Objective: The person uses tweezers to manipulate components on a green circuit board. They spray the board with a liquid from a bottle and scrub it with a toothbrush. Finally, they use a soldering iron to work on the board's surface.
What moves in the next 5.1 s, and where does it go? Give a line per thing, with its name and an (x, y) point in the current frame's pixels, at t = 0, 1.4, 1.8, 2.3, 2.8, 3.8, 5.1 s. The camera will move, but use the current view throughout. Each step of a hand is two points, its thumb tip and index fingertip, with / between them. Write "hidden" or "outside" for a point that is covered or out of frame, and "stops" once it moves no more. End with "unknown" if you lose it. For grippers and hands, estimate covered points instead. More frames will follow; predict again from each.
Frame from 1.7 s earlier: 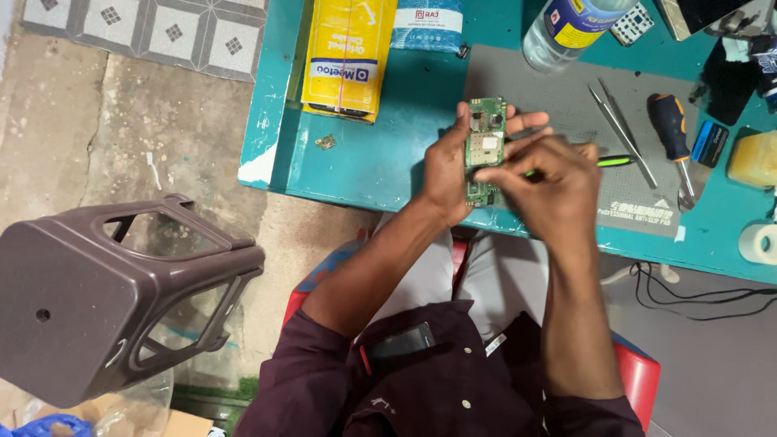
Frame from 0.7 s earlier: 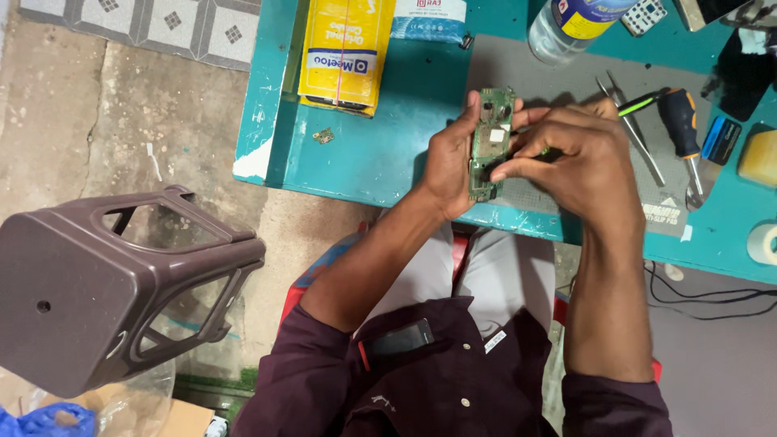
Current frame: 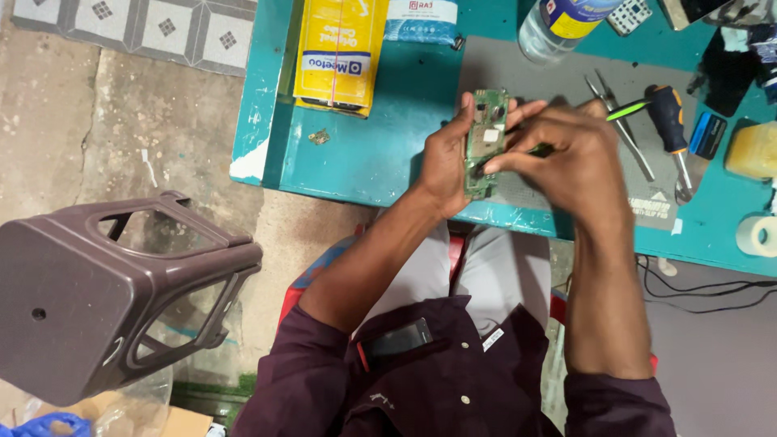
green circuit board: (486, 142) (487, 146) (489, 144) (487, 144) (493, 152) (489, 148) (472, 97)
green and black toothbrush: (568, 137) (577, 141) (577, 123) (580, 129) (656, 124) outside hidden
metal tweezers: (620, 125) (620, 125) (620, 125) (620, 125) (620, 125) (620, 125) (639, 120)
left hand: (462, 95)/(518, 108) (466, 90)/(520, 106) (470, 98)/(521, 109) (468, 95)/(522, 107) (472, 91)/(528, 102) (468, 93)/(523, 107) (448, 93)/(453, 60)
right hand: (480, 183)/(505, 162) (500, 188)/(524, 166) (489, 189)/(509, 161) (485, 183)/(512, 162) (575, 137)/(605, 136) outside (618, 174)/(640, 156)

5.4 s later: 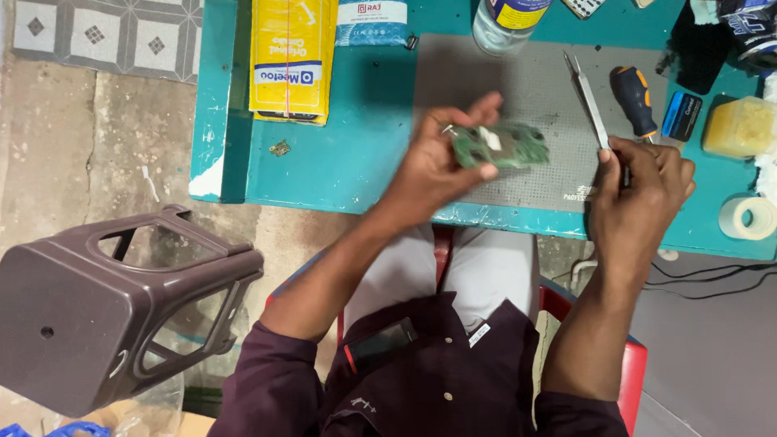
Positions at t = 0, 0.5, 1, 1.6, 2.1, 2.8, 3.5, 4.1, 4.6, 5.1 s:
green circuit board: (500, 146) (526, 157) (515, 163) (502, 165) (507, 169) (544, 174) stops
metal tweezers: (590, 106) (580, 121) (644, 149) (655, 152) (653, 150) (664, 147) (650, 134) (648, 134) (644, 134) (532, 183)
left hand: (489, 166)/(472, 115) (505, 190)/(498, 133) (489, 184)/(486, 143) (462, 173)/(472, 138) (477, 141)/(520, 131) (508, 201)/(524, 156) (503, 189)/(521, 155) (504, 193)/(512, 154) (507, 200)/(507, 155) (479, 215)/(517, 203)
right hand: (602, 162)/(608, 153) (609, 168)/(613, 170) (664, 175)/(668, 180) (674, 181)/(672, 188) (681, 182)/(676, 188) (685, 185)/(682, 187) (676, 181)/(678, 180) (672, 180)/(676, 175) (671, 178)/(674, 174) (544, 250)/(546, 226)

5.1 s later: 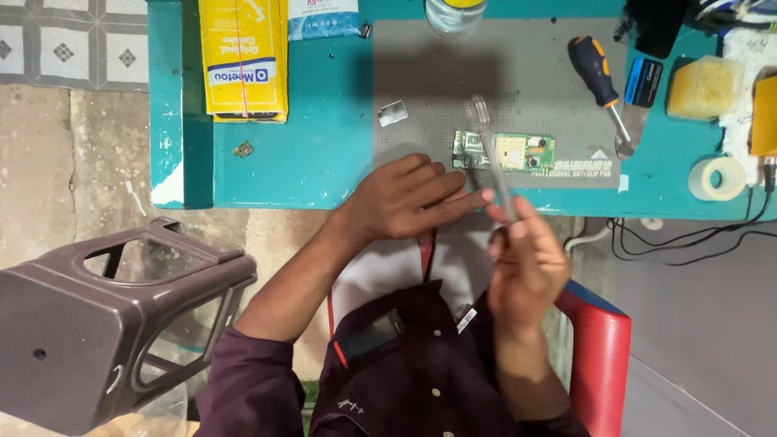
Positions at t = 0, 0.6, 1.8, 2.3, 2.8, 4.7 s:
metal tweezers: (492, 158) (476, 187) (523, 59) stops
left hand: (449, 196)/(482, 181) (489, 189)/(511, 163) (543, 73)/(549, 50) (544, 73)/(550, 48) (541, 77)/(549, 55) (543, 75)/(556, 53)
right hand: (521, 226)/(521, 201) (468, 281)/(482, 254) (694, 195)/(714, 184) (757, 195)/(774, 183) (755, 190)/(774, 181) outside

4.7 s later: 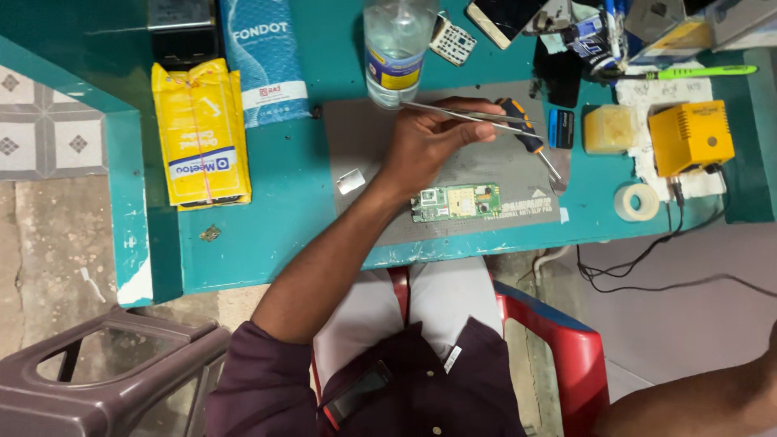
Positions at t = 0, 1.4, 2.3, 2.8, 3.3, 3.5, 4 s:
metal tweezers: (467, 117) (614, 113) (610, 124) (615, 106) (613, 112) (610, 110) (602, 101)
yellow-handled soldering iron: hidden (643, 257) (633, 253) (634, 251) stops
left hand: (486, 133)/(494, 112) (623, 124)/(619, 120) (617, 131)/(625, 124) (615, 113)/(625, 119) (622, 123)/(635, 112) (612, 116)/(628, 117) (607, 113)/(614, 111)
right hand: (776, 285)/(772, 272) (626, 271)/(637, 263) (621, 265)/(628, 258) stops

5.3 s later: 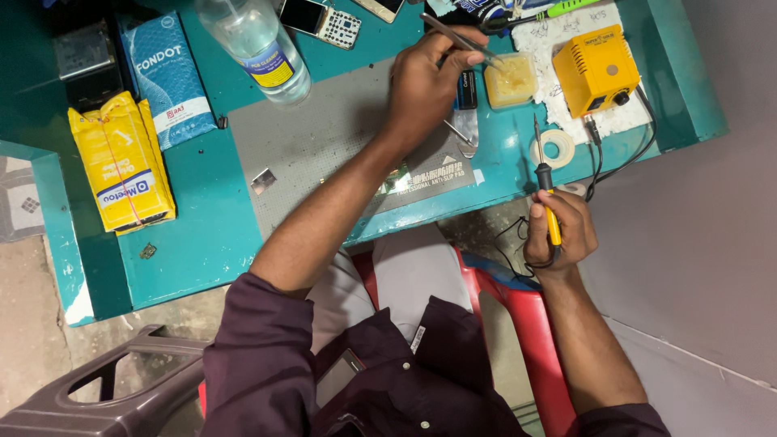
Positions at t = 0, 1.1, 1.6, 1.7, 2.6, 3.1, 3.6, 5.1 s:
metal tweezers: (461, 41) (471, 58) (479, 99) (479, 99) (462, 29) (468, 36) (474, 38) (455, 38)
left hand: (477, 55)/(480, 40) (477, 58)/(490, 56) (485, 95)/(499, 81) (485, 95)/(499, 83) (472, 48)/(483, 40) (479, 52)/(486, 50) (481, 51)/(489, 49) (469, 45)/(468, 39)

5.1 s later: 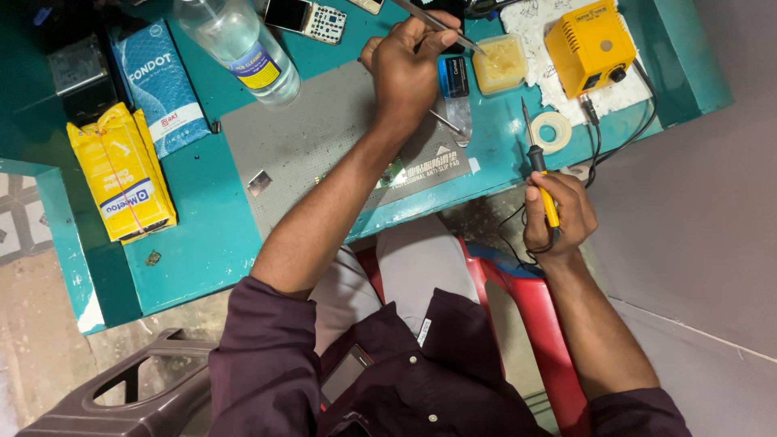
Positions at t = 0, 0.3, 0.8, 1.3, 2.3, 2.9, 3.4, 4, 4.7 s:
metal tweezers: (439, 25) (428, 26) (371, 37) (327, 138) (332, 182) stops
yellow-handled soldering iron: (539, 168) (540, 166) (541, 175) (493, 227) (474, 219) (463, 213) (453, 219) stops
left hand: (454, 32)/(453, 25) (446, 33)/(444, 26) (399, 52)/(401, 37) (346, 146)/(349, 134) (339, 188)/(344, 173) (344, 185)/(345, 169) stops
right hand: (532, 184)/(539, 176) (532, 183)/(542, 175) (535, 193)/(542, 182) (493, 241)/(500, 234) (474, 235)/(489, 218) (464, 222)/(474, 210) (456, 220)/(465, 212) stops

